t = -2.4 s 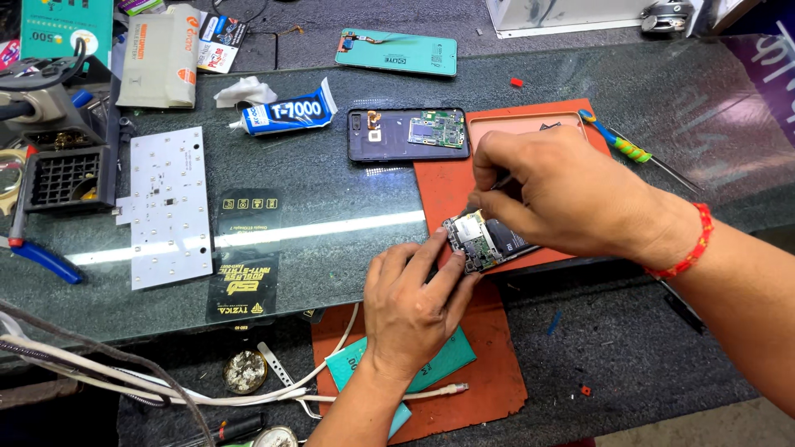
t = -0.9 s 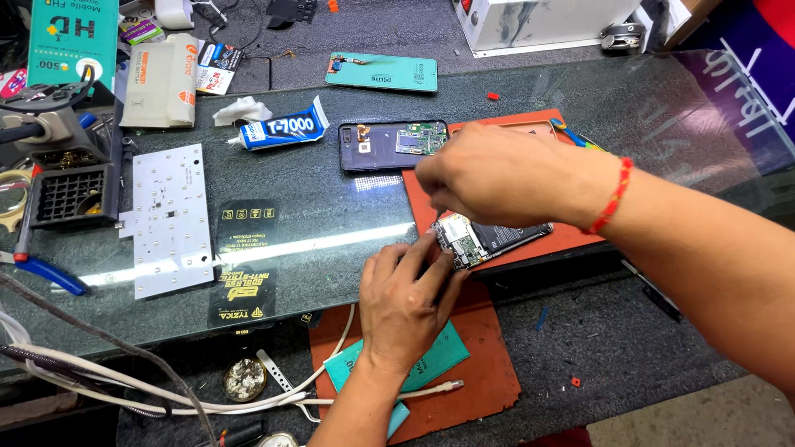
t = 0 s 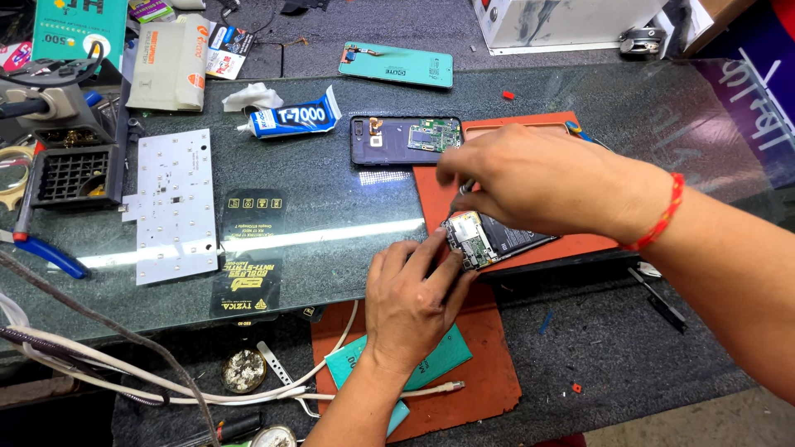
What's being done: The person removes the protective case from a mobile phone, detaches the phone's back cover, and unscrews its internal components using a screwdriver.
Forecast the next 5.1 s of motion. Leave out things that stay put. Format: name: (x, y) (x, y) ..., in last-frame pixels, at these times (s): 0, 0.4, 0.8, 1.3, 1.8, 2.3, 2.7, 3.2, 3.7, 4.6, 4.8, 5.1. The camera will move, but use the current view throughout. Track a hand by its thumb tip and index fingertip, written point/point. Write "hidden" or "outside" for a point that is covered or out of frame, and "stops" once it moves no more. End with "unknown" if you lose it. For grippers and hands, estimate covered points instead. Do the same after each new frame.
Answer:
gray precision screwdriver with red cap: (465, 189) (462, 190) (460, 193) (461, 192) (462, 196) (460, 197) (461, 198) (464, 201) (467, 197) (461, 203) (535, 207) (538, 255)
right hand: (458, 205)/(457, 189) (456, 203)/(455, 188) (456, 205)/(450, 188) (454, 200)/(457, 194) (451, 205)/(458, 193) (451, 212)/(461, 199) (453, 212)/(450, 193) (463, 219)/(453, 189) (457, 214)/(459, 189) (457, 219)/(451, 202) (503, 227)/(509, 211) (534, 258)/(540, 248)

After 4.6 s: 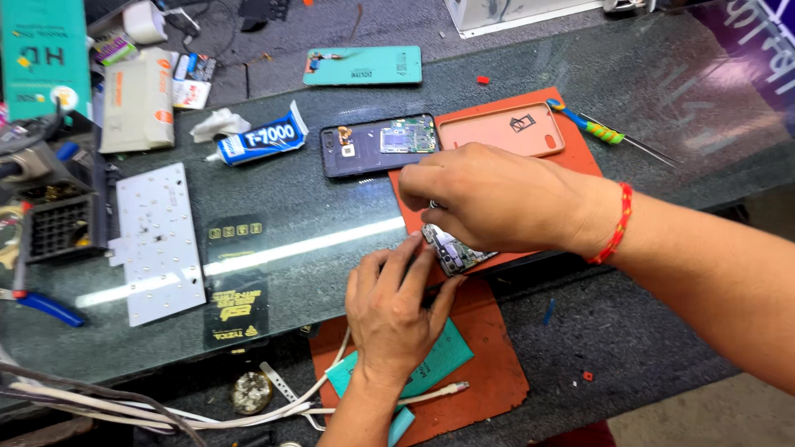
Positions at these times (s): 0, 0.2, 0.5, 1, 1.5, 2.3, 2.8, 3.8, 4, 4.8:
gray precision screwdriver with red cap: (434, 205) (508, 203) (518, 250) (515, 261) (506, 261) (485, 252) (473, 247) (467, 246) (467, 244) hidden
right hand: (432, 222)/(423, 205) (478, 226)/(482, 209) (515, 254)/(520, 243) (512, 269)/(520, 256) (500, 273)/(503, 257) (470, 278)/(465, 253) (479, 273)/(473, 243) (471, 268)/(459, 245) (465, 271)/(456, 241) (469, 272)/(461, 247)

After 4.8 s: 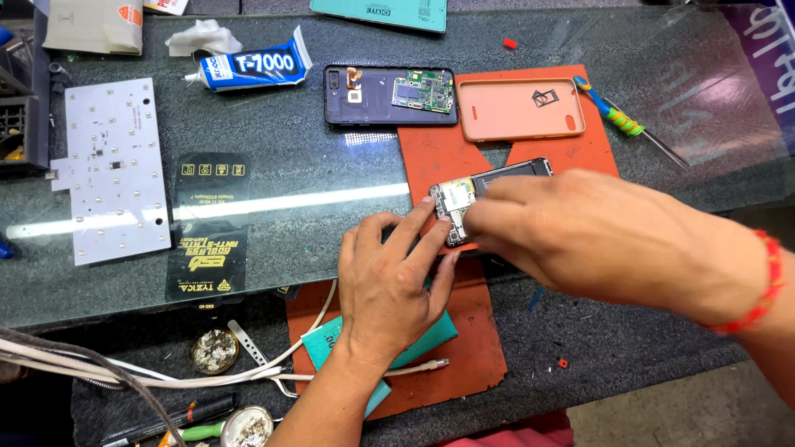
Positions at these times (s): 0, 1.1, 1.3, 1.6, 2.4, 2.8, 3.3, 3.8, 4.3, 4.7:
left hand: (449, 258)/(444, 222) (455, 254)/(456, 236) (456, 251)/(454, 235) (448, 256)/(452, 221) stops

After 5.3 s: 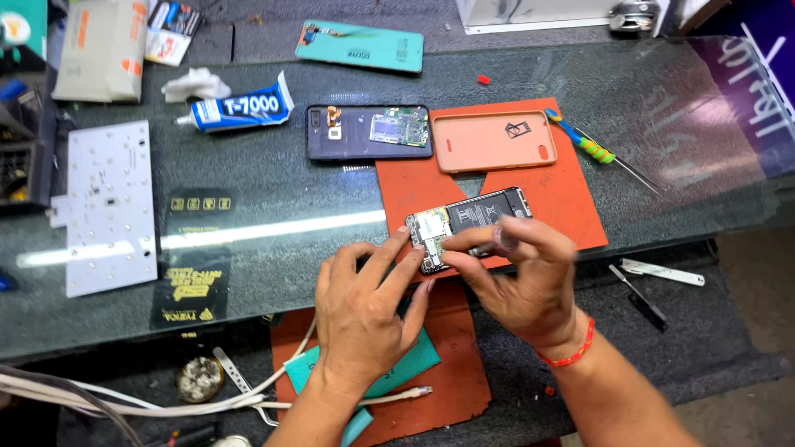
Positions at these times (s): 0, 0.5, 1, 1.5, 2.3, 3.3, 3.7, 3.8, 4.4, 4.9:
gray precision screwdriver with red cap: (499, 240) (472, 253) (481, 245) (477, 253) (484, 237) (472, 231) (477, 237) (475, 233) (453, 229) (459, 227)
left hand: (424, 286)/(417, 250) (416, 288)/(406, 250) (413, 288)/(401, 251) (412, 292)/(401, 250) (414, 290)/(403, 249) (412, 290)/(399, 249) (411, 291)/(398, 251) (410, 291)/(398, 252) (414, 294)/(404, 255) (425, 277)/(423, 242)
right hand: (444, 261)/(485, 222) (447, 276)/(486, 239) (458, 266)/(504, 231) (461, 265)/(499, 238) (462, 244)/(524, 220) (456, 243)/(506, 203) (469, 231)/(512, 191) (468, 230)/(489, 189) (455, 254)/(437, 230) unknown

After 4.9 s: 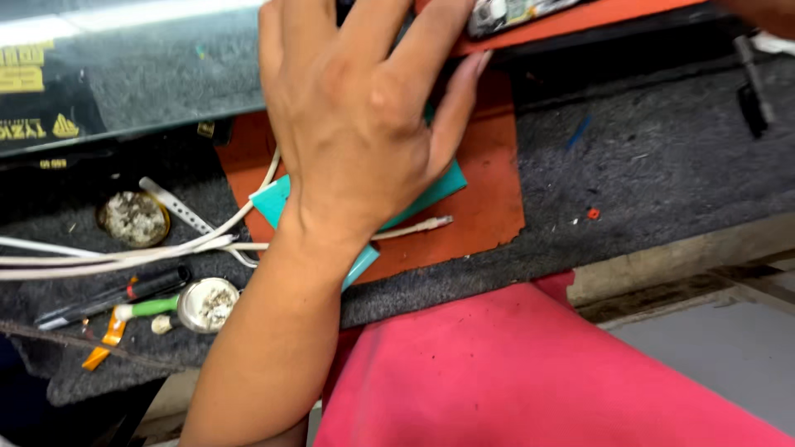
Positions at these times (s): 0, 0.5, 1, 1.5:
gray precision screwdriver with red cap: outside outside (508, 36) (510, 9)
left hand: (447, 85)/(452, 7) (438, 89)/(429, 24) (441, 131)/(421, 80) (429, 116)/(411, 49)

